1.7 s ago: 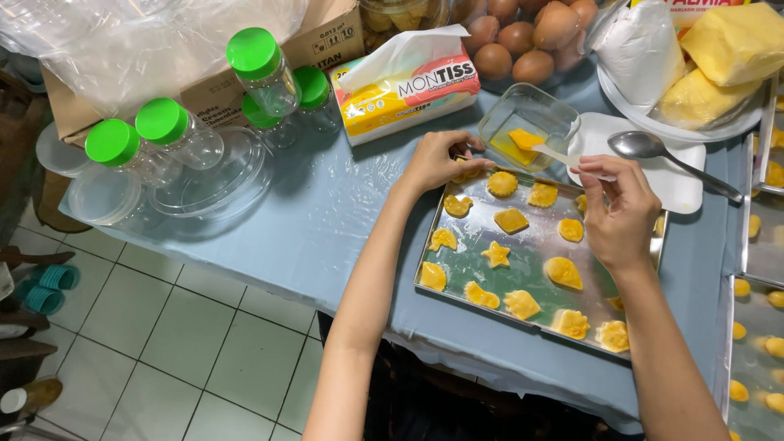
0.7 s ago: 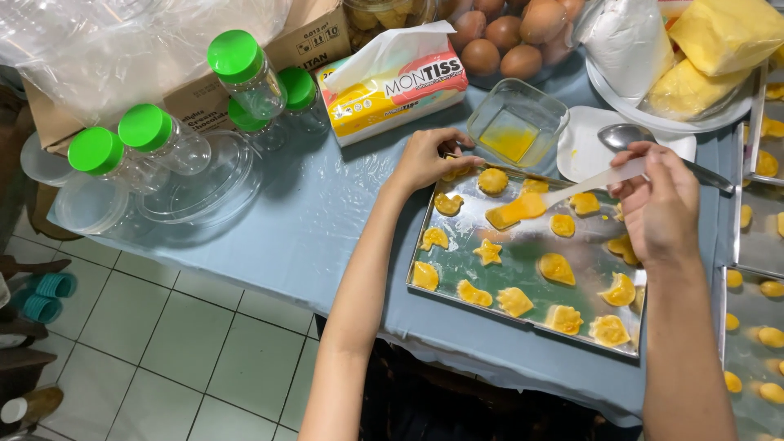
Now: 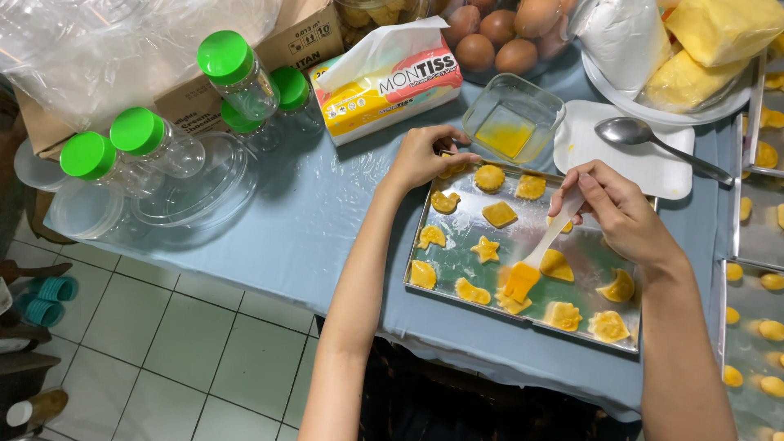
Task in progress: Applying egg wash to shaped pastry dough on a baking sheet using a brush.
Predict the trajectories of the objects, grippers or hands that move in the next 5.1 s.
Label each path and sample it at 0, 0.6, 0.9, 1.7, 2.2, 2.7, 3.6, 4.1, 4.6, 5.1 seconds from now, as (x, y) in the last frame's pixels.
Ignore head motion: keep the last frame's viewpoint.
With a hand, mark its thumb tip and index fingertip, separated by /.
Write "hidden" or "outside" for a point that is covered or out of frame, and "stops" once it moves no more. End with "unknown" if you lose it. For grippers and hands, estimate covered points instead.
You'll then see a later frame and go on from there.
pastry brush with translucent white handle and yellow bristles: (548, 240) (562, 243) (556, 238) (547, 248) (534, 258) (542, 235) (555, 147) (595, 145) (607, 195) (585, 261)
right hand: (582, 178)/(564, 191) (586, 176)/(569, 194) (590, 171)/(571, 185) (573, 185)/(556, 199) (567, 201)/(546, 209) (593, 174)/(575, 186) (621, 155)/(596, 149) (649, 145)/(649, 141) (668, 148)/(645, 147) (597, 188)/(581, 216)

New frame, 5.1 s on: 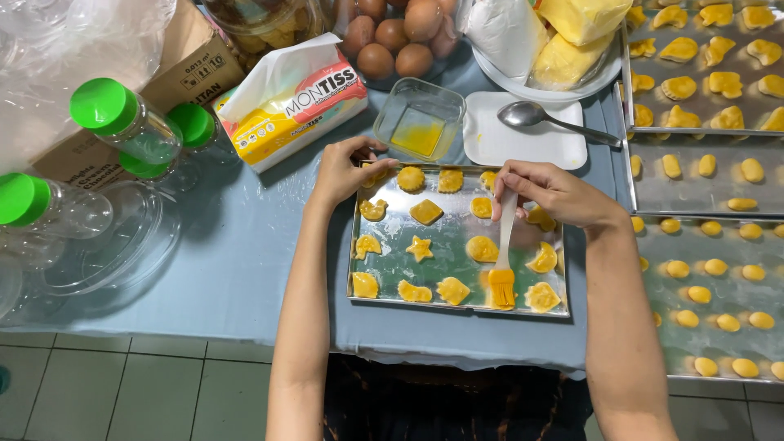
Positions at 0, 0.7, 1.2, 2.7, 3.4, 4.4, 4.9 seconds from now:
pastry brush with translucent white handle and yellow bristles: (505, 243) (501, 242) (508, 238) (461, 131) (488, 129) (568, 158) (550, 241)
right hand: (501, 173)/(494, 202) (500, 175)/(493, 204) (508, 165)/(500, 194) (491, 142)/(476, 138) (526, 130)/(523, 122) (634, 100)/(609, 93) (542, 172)/(526, 201)

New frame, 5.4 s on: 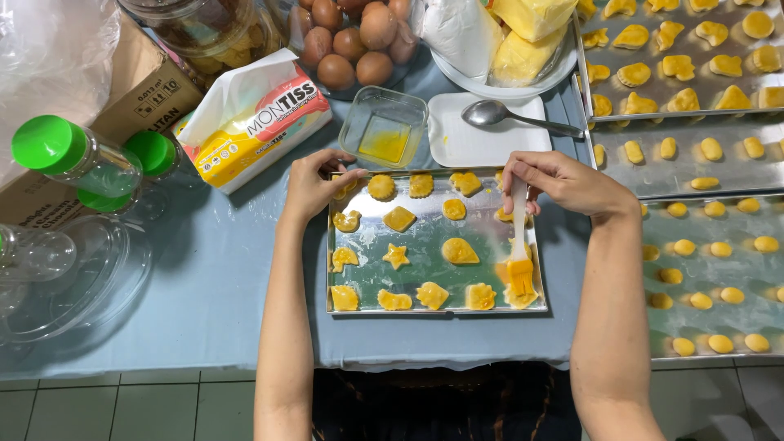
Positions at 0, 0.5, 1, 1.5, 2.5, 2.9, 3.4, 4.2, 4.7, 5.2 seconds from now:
pastry brush with translucent white handle and yellow bristles: (519, 233) (517, 235) (509, 248) (508, 229) (545, 162) (556, 143) (532, 144) (470, 151) (410, 146) (433, 135)
right hand: (511, 165)/(486, 186) (507, 165)/(490, 190) (496, 183)/(470, 181) (507, 154)/(491, 181) (607, 91)/(579, 113) (643, 97)/(609, 106) (620, 100)/(590, 111) (542, 115)/(521, 127) (451, 157)/(429, 149) (494, 138)/(473, 133)

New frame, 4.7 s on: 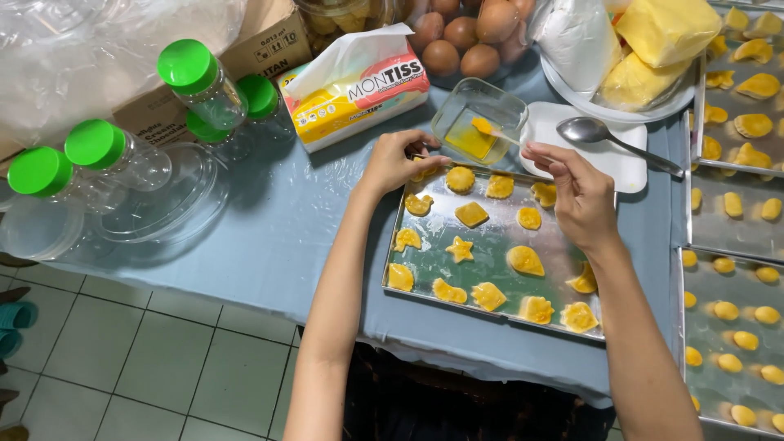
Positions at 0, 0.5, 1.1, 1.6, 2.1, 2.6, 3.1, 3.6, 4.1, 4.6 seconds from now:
pastry brush with translucent white handle and yellow bristles: (512, 141) (541, 135) (557, 167) (560, 160) (524, 163) (511, 166) (509, 162) (524, 138) (514, 145) (541, 134)
right hand: (554, 160)/(529, 149) (608, 150)/(582, 142) (637, 136)/(604, 146) (649, 143)/(615, 148) (605, 148)/(575, 152) (578, 158)/(556, 157) (577, 163)/(555, 158) (613, 154)/(589, 150) (571, 159)/(551, 152) (605, 150)/(583, 145)

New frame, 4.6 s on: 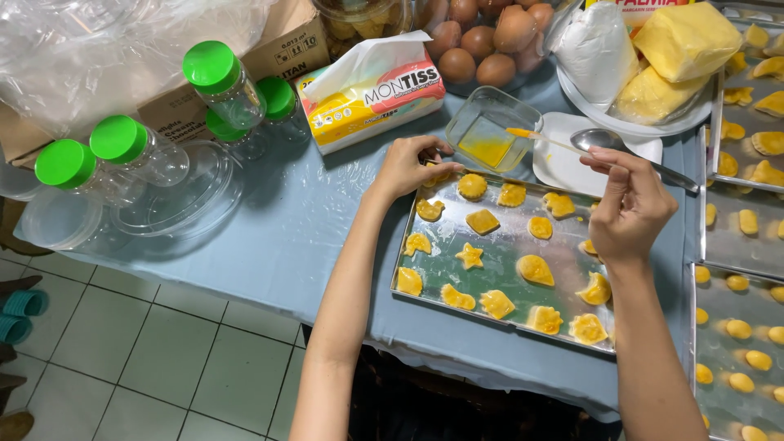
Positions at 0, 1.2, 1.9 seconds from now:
pastry brush with translucent white handle and yellow bristles: (557, 143) (525, 179) (523, 188)
right hand: (622, 162)/(599, 156) (598, 176)/(576, 178) (588, 178)/(567, 183)

